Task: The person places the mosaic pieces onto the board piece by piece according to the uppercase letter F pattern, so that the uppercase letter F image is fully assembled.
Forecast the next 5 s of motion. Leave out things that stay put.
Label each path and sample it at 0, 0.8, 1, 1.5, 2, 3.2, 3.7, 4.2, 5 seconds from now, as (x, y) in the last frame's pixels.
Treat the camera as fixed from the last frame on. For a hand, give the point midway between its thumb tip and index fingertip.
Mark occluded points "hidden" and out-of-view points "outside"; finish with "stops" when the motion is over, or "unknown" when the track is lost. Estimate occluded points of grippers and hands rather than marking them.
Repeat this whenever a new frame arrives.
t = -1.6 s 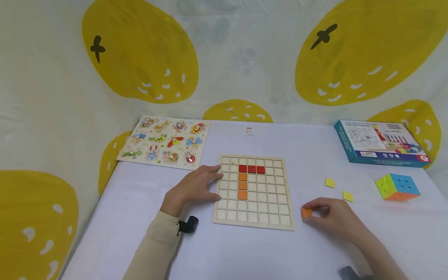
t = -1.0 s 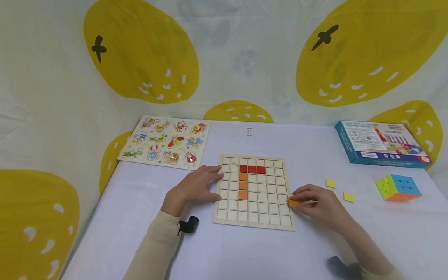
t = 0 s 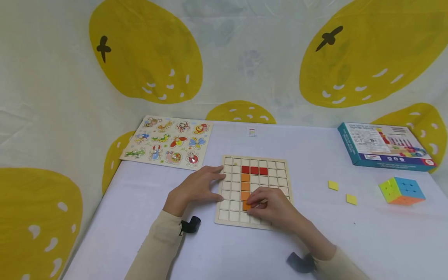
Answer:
yellow square mosaic tile: (333, 185) (333, 185) (333, 185) (333, 185) (333, 185) (333, 185) (333, 180) (320, 182) (269, 187)
right hand: (251, 210) (249, 211) (249, 211) (250, 212) (284, 192) (337, 186) (339, 183) (325, 184) (275, 189)

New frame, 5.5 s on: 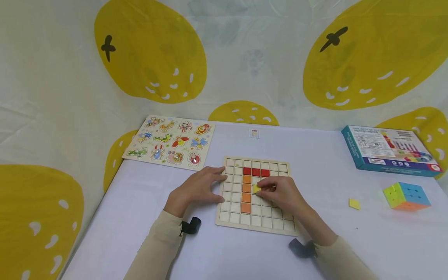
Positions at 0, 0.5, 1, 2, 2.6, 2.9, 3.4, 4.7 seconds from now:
yellow square mosaic tile: (354, 204) (354, 204) (354, 204) (354, 204) (354, 204) (354, 203) (318, 199) (265, 189)
right hand: (262, 192) (261, 192) (261, 193) (341, 193) (357, 203) (356, 204) (323, 200) (270, 194)

